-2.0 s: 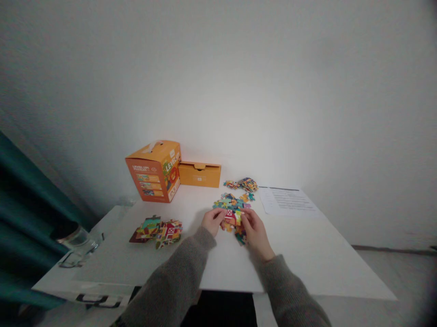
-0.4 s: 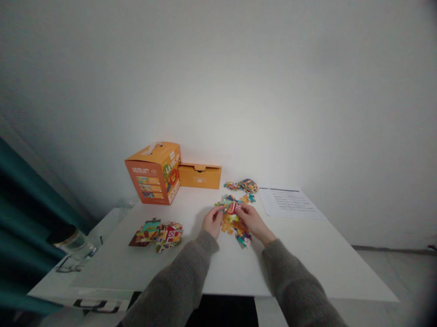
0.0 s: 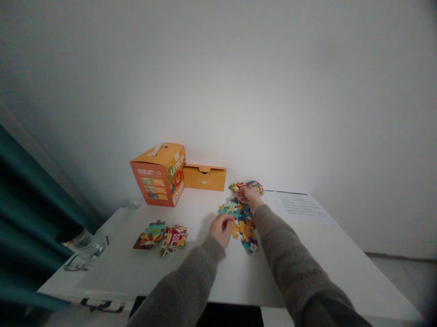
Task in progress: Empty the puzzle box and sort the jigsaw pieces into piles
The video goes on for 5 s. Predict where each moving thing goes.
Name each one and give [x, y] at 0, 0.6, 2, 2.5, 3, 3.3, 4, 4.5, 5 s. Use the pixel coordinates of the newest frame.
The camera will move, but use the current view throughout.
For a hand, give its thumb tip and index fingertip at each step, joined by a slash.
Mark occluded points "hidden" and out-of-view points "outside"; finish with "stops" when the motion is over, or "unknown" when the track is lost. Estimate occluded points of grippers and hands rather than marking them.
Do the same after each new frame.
teal and mint puzzle piece: hidden hidden [234, 212] [231, 216] [232, 216] [231, 217] [224, 215] [207, 215] [183, 213]
left hand: [231, 222]/[234, 222] [231, 222]/[234, 222] [229, 213]/[230, 212] [233, 223]/[229, 208] [228, 215]/[233, 216] [226, 210]/[235, 221] [232, 236]/[233, 210] [207, 224]/[211, 209] [184, 219]/[184, 209]
right hand: [239, 183]/[240, 187] [239, 202]/[235, 200] [239, 210]/[241, 216] [235, 214]/[238, 221] [239, 214]/[240, 224] [236, 215]/[237, 218] [233, 218]/[237, 229] [233, 220]/[228, 222] [232, 222]/[228, 223]

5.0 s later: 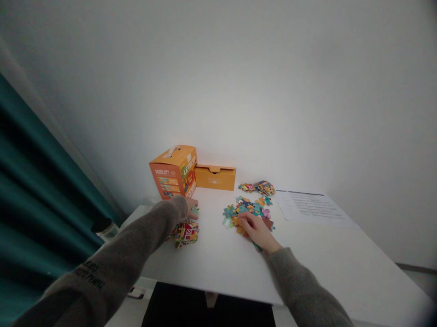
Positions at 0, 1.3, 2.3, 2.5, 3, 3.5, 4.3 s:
red and green patterned puzzle piece: hidden [244, 214] [200, 213] [193, 213] hidden hidden hidden
pale green puzzle piece: [228, 223] [228, 223] [228, 223] [228, 223] [230, 221] [230, 224] [241, 218]
left hand: [196, 216]/[196, 207] [240, 223]/[249, 210] unknown
right hand: [242, 220]/[238, 221] [251, 211]/[249, 219] [247, 214]/[245, 217] [248, 213]/[247, 216] [247, 213]/[246, 217] [248, 214]/[246, 217] [248, 213]/[251, 222]

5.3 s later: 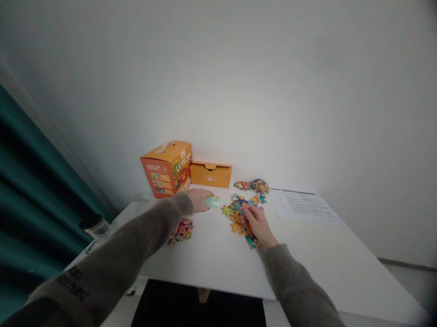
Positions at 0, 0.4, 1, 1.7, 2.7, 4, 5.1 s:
pale green puzzle piece: [214, 202] [186, 210] stops
yellow-green puzzle piece: [227, 211] [227, 211] [229, 213] [232, 215] [237, 214] [243, 184] [243, 184]
left hand: [209, 209]/[214, 198] [185, 212]/[185, 206] [232, 223]/[235, 216] [227, 220]/[229, 216] [234, 214]/[233, 207] [233, 220]/[236, 215] [228, 227]/[229, 212]
right hand: [245, 209]/[241, 211] [249, 207]/[246, 207] [243, 215]/[240, 214] [246, 213]/[241, 213] [242, 212]/[243, 219] [253, 209]/[251, 203] [254, 220]/[250, 207]

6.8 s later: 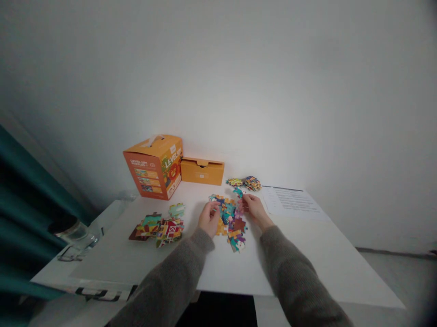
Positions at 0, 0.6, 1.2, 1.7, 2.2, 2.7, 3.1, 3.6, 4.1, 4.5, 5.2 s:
dark teal puzzle piece: [238, 193] [234, 182] [234, 182] [234, 182] [234, 182] hidden hidden hidden hidden hidden hidden
brown puzzle piece: [238, 224] [238, 224] [240, 223] [244, 213] [236, 204] [233, 183] [228, 182] stops
left hand: [220, 210]/[220, 206] [220, 212]/[222, 209] [220, 211]/[222, 210] [225, 215]/[226, 215] [225, 212]/[223, 211] [225, 216]/[226, 216] [217, 209]/[218, 209] [220, 210]/[220, 211] [227, 213]/[226, 204] stops
right hand: [241, 195]/[242, 200] [241, 183]/[242, 183] [242, 233]/[237, 217] [245, 208]/[248, 214] [240, 204]/[241, 210] [236, 177]/[237, 181] [231, 193]/[230, 194] [228, 225]/[232, 214] [234, 204]/[234, 211] [231, 208]/[232, 215] [236, 205]/[236, 214]

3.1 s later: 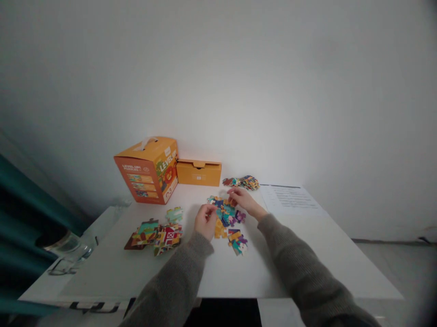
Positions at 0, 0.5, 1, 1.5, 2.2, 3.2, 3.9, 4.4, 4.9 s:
teal, white and purple puzzle piece: [229, 211] [231, 213] [228, 210] [226, 210] [228, 212] [174, 214] stops
left hand: [216, 210]/[217, 210] [219, 212]/[219, 212] [227, 215]/[225, 205] [224, 211]/[221, 205] [225, 214]/[222, 205] [220, 230]/[223, 222] [215, 224]/[218, 213] [219, 220]/[219, 209] [217, 214]/[217, 221]
right hand: [229, 193]/[228, 194] [227, 226]/[231, 214] [233, 205]/[233, 212] [230, 209]/[232, 217] [235, 206]/[235, 215] [187, 204]/[185, 211] [228, 206]/[223, 205] [229, 209]/[227, 206] [228, 211]/[230, 219]

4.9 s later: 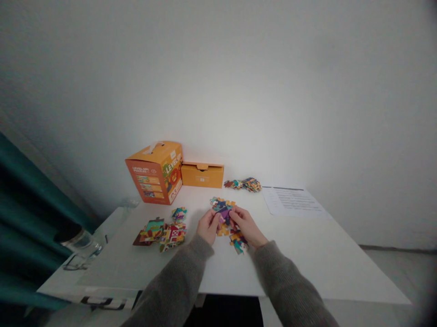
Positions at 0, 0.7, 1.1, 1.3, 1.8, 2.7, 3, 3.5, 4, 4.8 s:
purple and orange puzzle piece: [224, 216] [218, 209] [180, 210] [178, 214] stops
teal and blue puzzle piece: hidden hidden hidden hidden [221, 213] [228, 213] [227, 210] [238, 188] [234, 183] [234, 183]
left hand: [219, 214]/[220, 221] [214, 210]/[217, 201] [180, 209]/[183, 205] [177, 211]/[179, 208] [217, 228]/[217, 212] [222, 209]/[225, 218] [218, 212]/[220, 212] [224, 224]/[227, 226] [219, 219]/[221, 219] [222, 217]/[221, 209]
right hand: [230, 211]/[232, 219] [233, 209]/[231, 218] [229, 212]/[228, 217] [230, 212]/[229, 216] [232, 211]/[229, 214] [232, 211]/[232, 218] [235, 207]/[236, 216] [242, 188]/[244, 191] [240, 189]/[239, 189] [237, 204]/[231, 203]

